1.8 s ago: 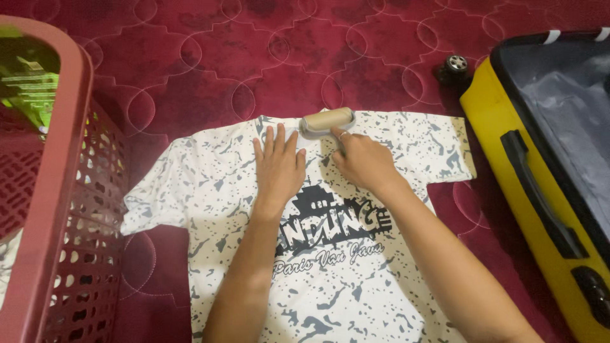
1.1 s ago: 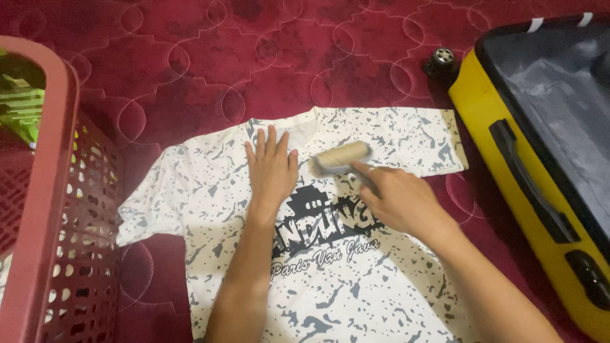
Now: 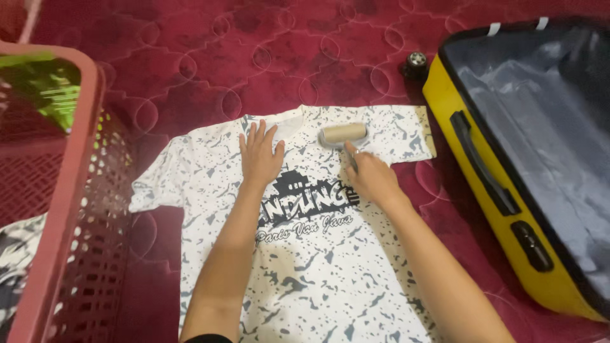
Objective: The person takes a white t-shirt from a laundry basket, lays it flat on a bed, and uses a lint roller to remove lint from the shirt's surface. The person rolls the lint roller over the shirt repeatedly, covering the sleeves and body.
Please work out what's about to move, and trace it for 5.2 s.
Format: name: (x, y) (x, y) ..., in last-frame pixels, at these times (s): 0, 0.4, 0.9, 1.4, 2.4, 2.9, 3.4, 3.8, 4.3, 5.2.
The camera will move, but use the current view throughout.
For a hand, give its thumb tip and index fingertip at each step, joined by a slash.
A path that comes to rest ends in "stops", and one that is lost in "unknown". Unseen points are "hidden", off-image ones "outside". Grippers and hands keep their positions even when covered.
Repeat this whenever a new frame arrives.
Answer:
grey lint roller: (345, 142) (379, 170) (397, 233) (397, 233) (397, 233) (397, 233) (397, 233) (397, 233) (287, 161) (261, 146)
white speckled printed t-shirt: (305, 233) (305, 233) (305, 233) (305, 233) (322, 265) (318, 264) (315, 251) stops
left hand: (281, 143)/(274, 127) (264, 161)/(249, 142) (280, 256)/(266, 230) (332, 328)/(315, 283) outside outside (377, 342)/(364, 295) (294, 214)/(275, 191) (246, 155)/(230, 138) (277, 170)/(261, 143)
right hand: (351, 169)/(349, 143) (375, 189)/(378, 161) (380, 238)/(399, 198) (389, 287)/(396, 242) outside outside outside/(385, 304) (366, 207)/(377, 167) (303, 171)/(293, 147) (292, 148)/(293, 130)

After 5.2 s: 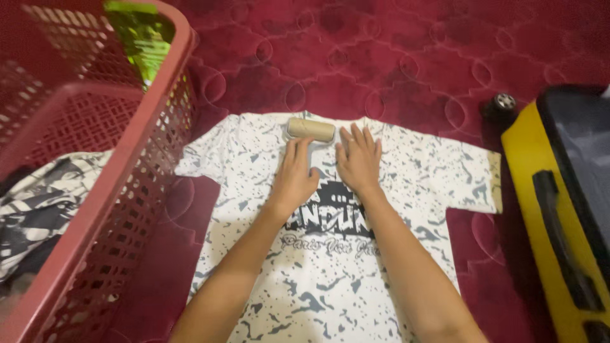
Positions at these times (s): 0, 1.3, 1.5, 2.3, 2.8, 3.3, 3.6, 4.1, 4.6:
grey lint roller: (309, 138) (335, 150) stops
white speckled printed t-shirt: (326, 255) (345, 260) (343, 260) (348, 263) (350, 270) (362, 275) (361, 285) (349, 275) (348, 274)
left hand: (318, 166)/(309, 134) (330, 188)/(316, 148) (335, 190)/(322, 149) (349, 187)/(338, 147) (347, 188)/(334, 149) outside outside outside outside
right hand: (339, 146)/(344, 128) (440, 192)/(446, 172) (446, 192)/(449, 173) (444, 151)/(446, 140) (451, 148)/(454, 137) (449, 338)/(464, 309) outside outside outside/(457, 316)

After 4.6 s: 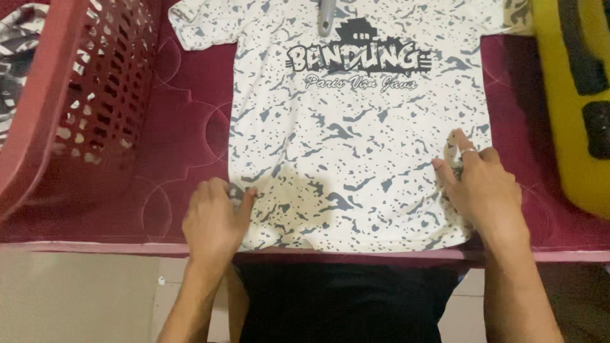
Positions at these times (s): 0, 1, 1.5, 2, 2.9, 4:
white speckled printed t-shirt: (358, 110) (361, 107) (361, 107) (361, 107) (364, 76) (357, 100)
left hand: (251, 191)/(227, 194) (321, 143)/(306, 124) (383, 72)/(374, 41) outside outside outside
right hand: (436, 164)/(462, 135) (469, 150)/(482, 119) (429, 43)/(441, 26) outside outside outside

